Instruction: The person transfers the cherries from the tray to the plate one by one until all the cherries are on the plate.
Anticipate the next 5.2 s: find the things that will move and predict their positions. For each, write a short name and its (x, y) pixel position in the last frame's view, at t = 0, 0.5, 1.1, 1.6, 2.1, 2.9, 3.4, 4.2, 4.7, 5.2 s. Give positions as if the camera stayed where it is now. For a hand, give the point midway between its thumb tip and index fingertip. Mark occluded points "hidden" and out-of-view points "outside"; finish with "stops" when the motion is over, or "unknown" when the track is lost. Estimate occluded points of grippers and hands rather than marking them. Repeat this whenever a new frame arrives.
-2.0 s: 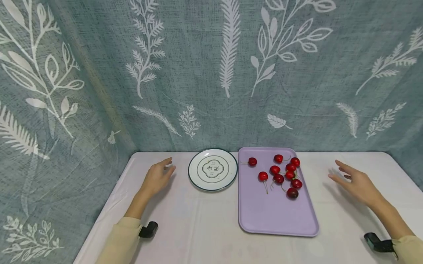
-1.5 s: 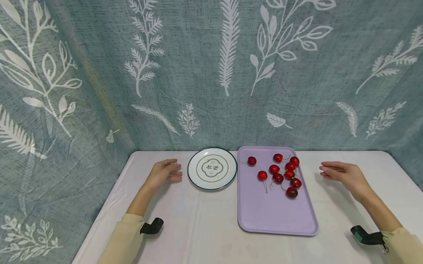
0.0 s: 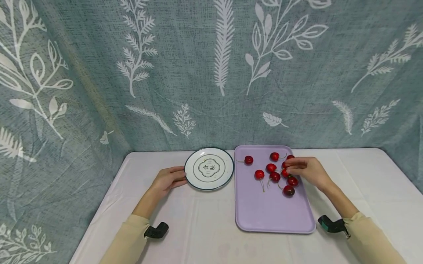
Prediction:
red cherry: (271, 168) (271, 168) (269, 169) (270, 168) (272, 167) (260, 162) (243, 157) (224, 159) (215, 159) (206, 159)
right hand: (275, 166) (272, 168) (271, 165) (271, 163) (270, 160) (260, 152) (246, 150) (227, 152) (218, 153) (209, 153)

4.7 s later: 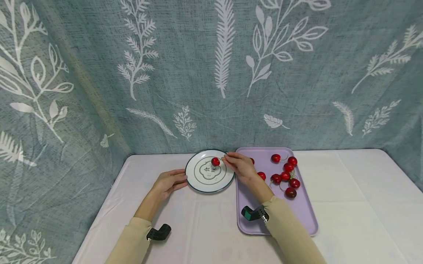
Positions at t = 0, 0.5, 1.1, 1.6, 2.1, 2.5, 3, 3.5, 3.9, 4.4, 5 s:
red cherry: (215, 161) (207, 161) (197, 162) stops
right hand: (219, 155) (209, 155) (200, 159) (200, 161) (199, 161) (202, 158) (210, 148) (228, 141) (249, 139) (269, 141) (281, 143)

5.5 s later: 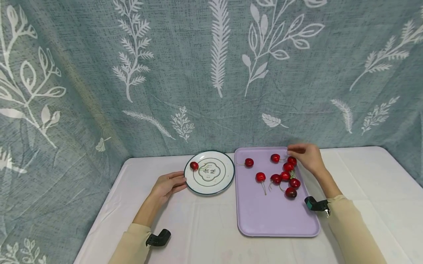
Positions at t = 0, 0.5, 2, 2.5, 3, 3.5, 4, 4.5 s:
red cherry: (275, 158) (275, 158) (270, 149) (250, 151) (236, 157) (226, 162) (217, 163) (204, 170)
right hand: (277, 149) (275, 152) (270, 143) (253, 146) (238, 153) (228, 156) (219, 156) (206, 163)

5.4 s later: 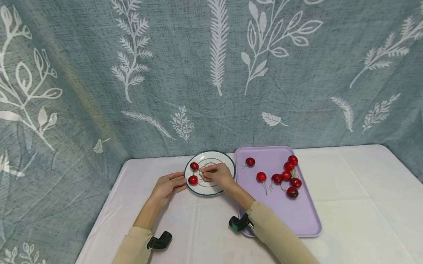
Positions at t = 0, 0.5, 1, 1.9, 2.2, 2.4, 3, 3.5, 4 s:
right hand: (195, 171) (197, 170) (205, 166) (238, 170) (248, 174) (252, 177) (257, 186) (252, 189) (252, 189)

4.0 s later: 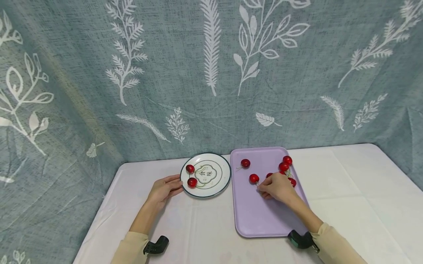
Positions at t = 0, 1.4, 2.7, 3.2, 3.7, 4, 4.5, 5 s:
red cherry: (254, 179) (228, 168) (196, 173) (194, 175) (196, 174) stops
right hand: (249, 187) (227, 178) (201, 177) (199, 177) (200, 176) (205, 169) (224, 160) (226, 163)

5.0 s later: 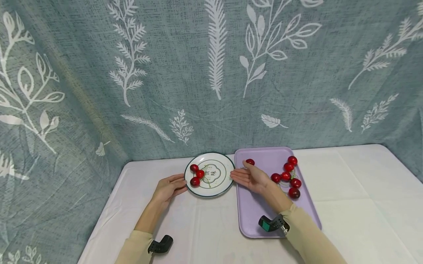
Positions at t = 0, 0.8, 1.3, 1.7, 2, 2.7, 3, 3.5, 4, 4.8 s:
dark red cherry: (250, 162) (250, 162) (250, 162) (250, 162) (250, 162) (249, 163) (243, 162) (239, 157) (224, 155) (205, 161)
right hand: (230, 165) (229, 162) (227, 148) (231, 146) (231, 151) (228, 156) (229, 151) (229, 145) (222, 145) (206, 156)

